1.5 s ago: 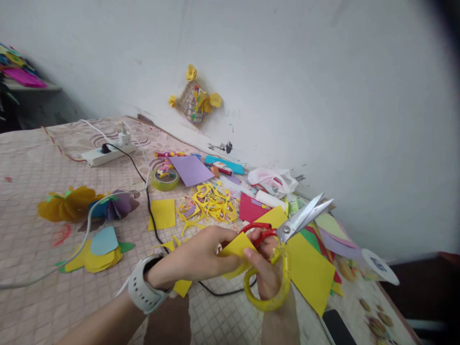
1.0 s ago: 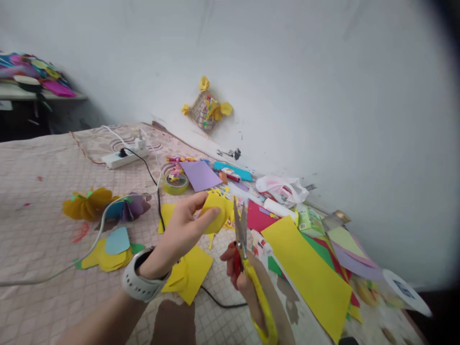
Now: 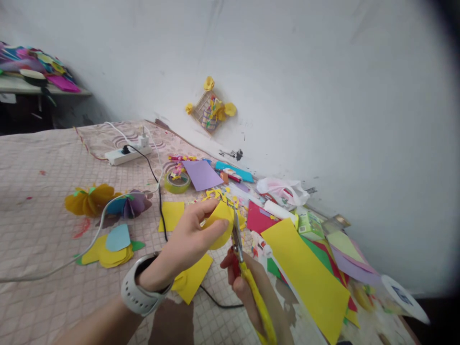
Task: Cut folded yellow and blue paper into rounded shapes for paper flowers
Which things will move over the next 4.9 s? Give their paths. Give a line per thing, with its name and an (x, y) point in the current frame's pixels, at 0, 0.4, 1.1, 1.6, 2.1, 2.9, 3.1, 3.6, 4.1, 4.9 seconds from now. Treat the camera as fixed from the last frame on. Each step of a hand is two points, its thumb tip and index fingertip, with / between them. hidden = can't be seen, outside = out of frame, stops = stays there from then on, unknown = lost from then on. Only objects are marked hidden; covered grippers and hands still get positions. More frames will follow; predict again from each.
scissors with red and yellow handles: (242, 264) (242, 263) (243, 263) (244, 264) (244, 265) (247, 267) (247, 267) (246, 267) (246, 268) (233, 270)
rounded yellow paper petal: (220, 224) (220, 227) (220, 228) (219, 228) (218, 229) (216, 231) (215, 231) (213, 231) (211, 233) (195, 237)
left hand: (234, 220)/(225, 230) (234, 222)/(225, 231) (233, 222)/(224, 232) (232, 223)/(224, 232) (232, 224)/(220, 233) (231, 228)/(222, 233) (231, 227)/(220, 233) (228, 229)/(216, 234) (229, 231)/(214, 236) (210, 237)/(204, 242)
right hand: (231, 277)/(225, 273) (234, 278)/(225, 274) (235, 280)/(224, 270) (233, 280)/(226, 276) (233, 277)/(234, 284) (233, 279)/(239, 285) (231, 283)/(239, 286) (231, 284)/(241, 287) (234, 284)/(242, 288) (233, 304)/(223, 287)

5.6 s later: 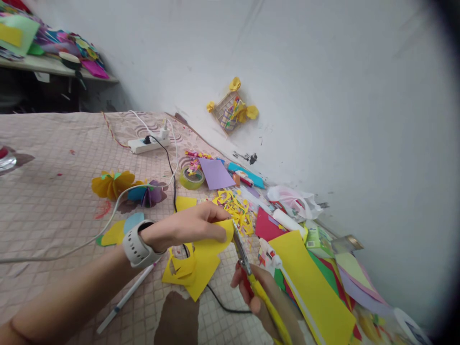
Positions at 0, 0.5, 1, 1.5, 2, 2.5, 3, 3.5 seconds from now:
scissors with red and yellow handles: (249, 274) (249, 272) (249, 271) (250, 273) (251, 273) (272, 288) (276, 266) (291, 265)
rounded yellow paper petal: (216, 237) (216, 236) (216, 235) (216, 236) (217, 237) (218, 234) (239, 272) (242, 249)
left hand: (230, 240)/(214, 238) (230, 239)/(215, 236) (230, 238)/(216, 236) (229, 240)/(219, 238) (229, 240)/(220, 241) (232, 239)/(223, 241) (245, 284)/(229, 279) (251, 268)/(243, 264)
right hand: (253, 305)/(235, 291) (238, 293)/(238, 291) (240, 295)/(240, 292) (239, 293)/(242, 294) (237, 292)/(244, 296) (265, 321)/(255, 294) (245, 271)/(250, 267) (253, 265)/(258, 259)

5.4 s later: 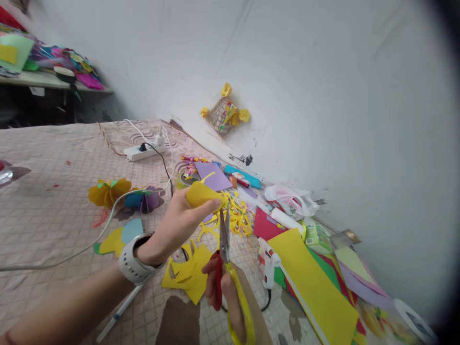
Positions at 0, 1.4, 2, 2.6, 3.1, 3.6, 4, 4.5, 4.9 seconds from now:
scissors with red and yellow handles: (226, 263) (235, 263) (234, 262) (235, 263) (235, 263) (237, 263) (285, 278) (273, 305) outside
rounded yellow paper petal: (203, 196) (214, 214) (214, 215) (214, 215) (214, 215) (214, 215) (197, 249) (131, 244) (131, 246)
left hand: (223, 201)/(216, 208) (234, 221)/(225, 232) (232, 221)/(225, 232) (232, 221)/(225, 232) (231, 221)/(224, 233) (231, 220)/(222, 232) (208, 256)/(201, 263) (142, 234)/(124, 245) (174, 262)/(178, 250)
right hand: (220, 273)/(202, 276) (223, 276)/(213, 265) (224, 276)/(213, 264) (224, 277)/(215, 269) (226, 277)/(218, 275) (227, 274)/(222, 276) (273, 266)/(257, 269) (246, 283)/(246, 287) (241, 342)/(243, 341)

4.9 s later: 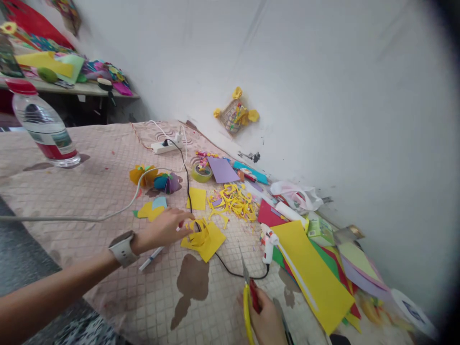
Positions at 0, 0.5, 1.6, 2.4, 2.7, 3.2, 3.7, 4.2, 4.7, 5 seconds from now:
scissors with red and yellow handles: (249, 287) (242, 295) (252, 272) stops
yellow paper square: (211, 241) (211, 241) (242, 230) (216, 213) (223, 221) (228, 225) (269, 209) (276, 215) (279, 218) (281, 220)
yellow paper square: hidden hidden (240, 226) (231, 230) (254, 217) stops
yellow paper offcut: (198, 231) (198, 196) stops
left hand: (190, 228)/(193, 221) (203, 215)/(209, 201) (232, 224)/(225, 226) (216, 210)/(209, 216) (220, 216)/(214, 220) (230, 224)/(221, 227) (269, 208)/(261, 208) (273, 215)/(259, 220) (275, 217)/(262, 226) (276, 219)/(263, 226)
right hand: (240, 292)/(243, 296) (236, 300)/(237, 296) (244, 231)/(244, 228) (231, 239)/(229, 239) (233, 240)/(249, 219) (234, 234)/(232, 238) (275, 218)/(274, 221) (282, 221)/(284, 226) (286, 224)/(291, 233) (288, 226)/(292, 236)

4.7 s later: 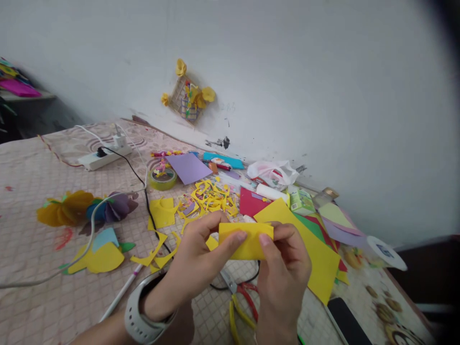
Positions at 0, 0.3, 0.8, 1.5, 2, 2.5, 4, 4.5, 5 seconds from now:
yellow paper square: (246, 241) (248, 243) (247, 245) (247, 248) (247, 247) (247, 248) (247, 248) (240, 245) (224, 240)
left hand: (244, 232)/(230, 248) (245, 233)/(231, 248) (245, 238)/(230, 252) (246, 238)/(231, 252) (245, 238)/(232, 252) (244, 237)/(232, 253) (244, 239)/(231, 253) (240, 235)/(235, 243) (235, 225)/(216, 239)
right hand: (261, 233)/(269, 245) (264, 235)/(271, 249) (263, 236)/(270, 250) (266, 235)/(275, 248) (266, 235)/(275, 248) (266, 236)/(276, 245) (266, 237)/(278, 237) (266, 236)/(268, 242) (235, 240)/(237, 246)

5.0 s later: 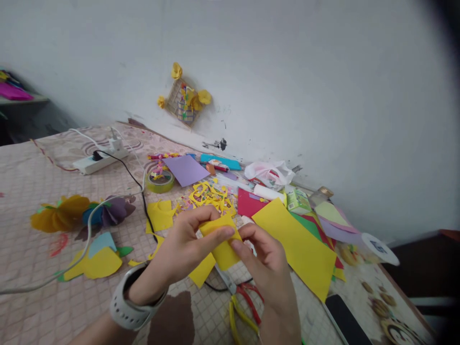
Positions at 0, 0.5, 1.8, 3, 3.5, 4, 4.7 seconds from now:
yellow paper square: (223, 241) (241, 224) (235, 251) (243, 250) (226, 258) (208, 240) (186, 218)
left hand: (233, 226)/(215, 240) (235, 225)/(224, 229) (239, 232)/(235, 244) (237, 235)/(235, 236) (228, 248)/(227, 258) outside (193, 202)/(194, 211)
right hand: (233, 240)/(236, 246) (249, 229)/(250, 240) (249, 229)/(249, 239) (258, 232)/(257, 240) (281, 231)/(280, 235) (104, 270)/(121, 257) unknown

